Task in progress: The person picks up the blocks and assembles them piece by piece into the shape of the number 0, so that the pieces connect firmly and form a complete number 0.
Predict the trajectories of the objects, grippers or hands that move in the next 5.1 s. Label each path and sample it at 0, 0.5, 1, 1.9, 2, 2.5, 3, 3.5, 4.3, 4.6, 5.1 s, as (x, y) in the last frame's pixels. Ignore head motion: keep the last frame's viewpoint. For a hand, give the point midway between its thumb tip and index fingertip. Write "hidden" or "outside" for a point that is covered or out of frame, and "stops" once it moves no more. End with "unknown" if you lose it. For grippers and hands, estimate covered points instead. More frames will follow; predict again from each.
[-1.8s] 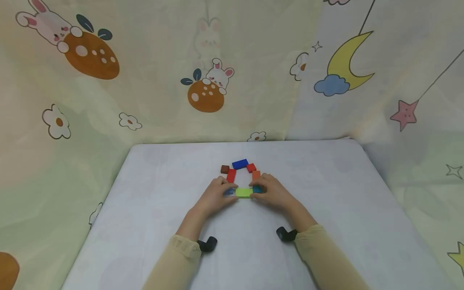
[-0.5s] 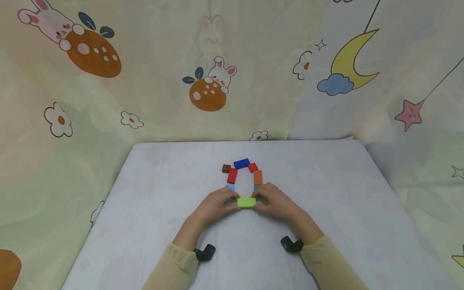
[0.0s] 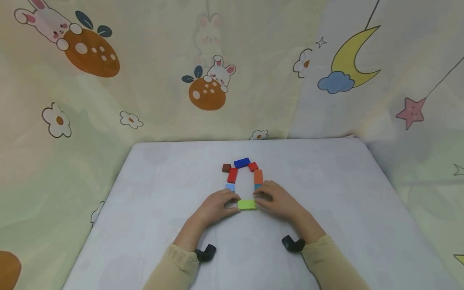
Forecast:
teal square block: (257, 187) (258, 189) (257, 187) (260, 195) stops
light blue square block: (230, 188) (230, 188) (230, 188) (230, 188) (230, 188) (230, 188) (229, 188) (229, 188) (231, 197) stops
left hand: (241, 207) (242, 207) (242, 207) (242, 207) (242, 206) (242, 205) (229, 188) (230, 190) (232, 199) stops
right hand: (256, 200) (261, 190) (260, 188) (263, 197) stops

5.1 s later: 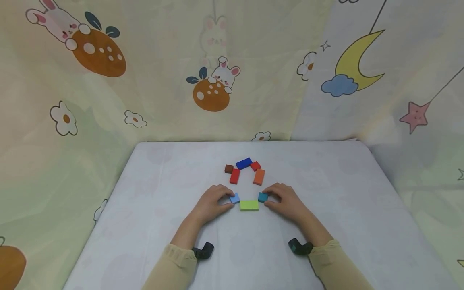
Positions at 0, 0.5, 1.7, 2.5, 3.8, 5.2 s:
right hand: (265, 199) (266, 193) (261, 176) (263, 184) (267, 184) (266, 190)

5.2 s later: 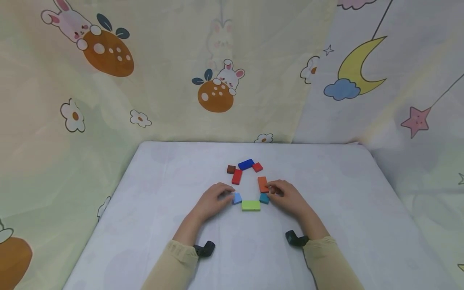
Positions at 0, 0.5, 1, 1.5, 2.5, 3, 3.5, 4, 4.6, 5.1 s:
left hand: (236, 194) (236, 181) (239, 177) (237, 179) (236, 185) (231, 182) (236, 192) (238, 196) (238, 199) (238, 200)
right hand: (268, 191) (268, 191) (268, 191) (268, 191) (268, 191) (268, 191) (268, 190) (268, 190) (268, 191) (272, 173)

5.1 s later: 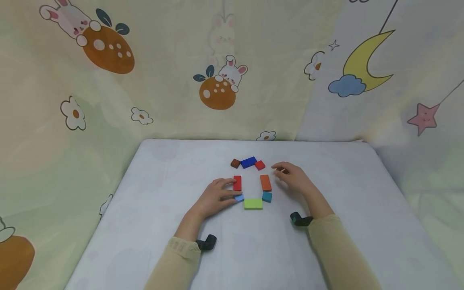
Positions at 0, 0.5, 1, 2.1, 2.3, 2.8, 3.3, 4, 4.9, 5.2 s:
right hand: (275, 171) (265, 165) (264, 166) (266, 169) (266, 169) (269, 171) (269, 177) (269, 179) unknown

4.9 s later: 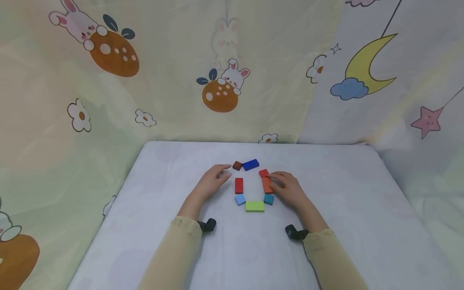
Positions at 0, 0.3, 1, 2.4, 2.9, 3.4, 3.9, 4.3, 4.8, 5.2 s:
left hand: (233, 171) (235, 166) (237, 167) (238, 178) (242, 184) (243, 188) stops

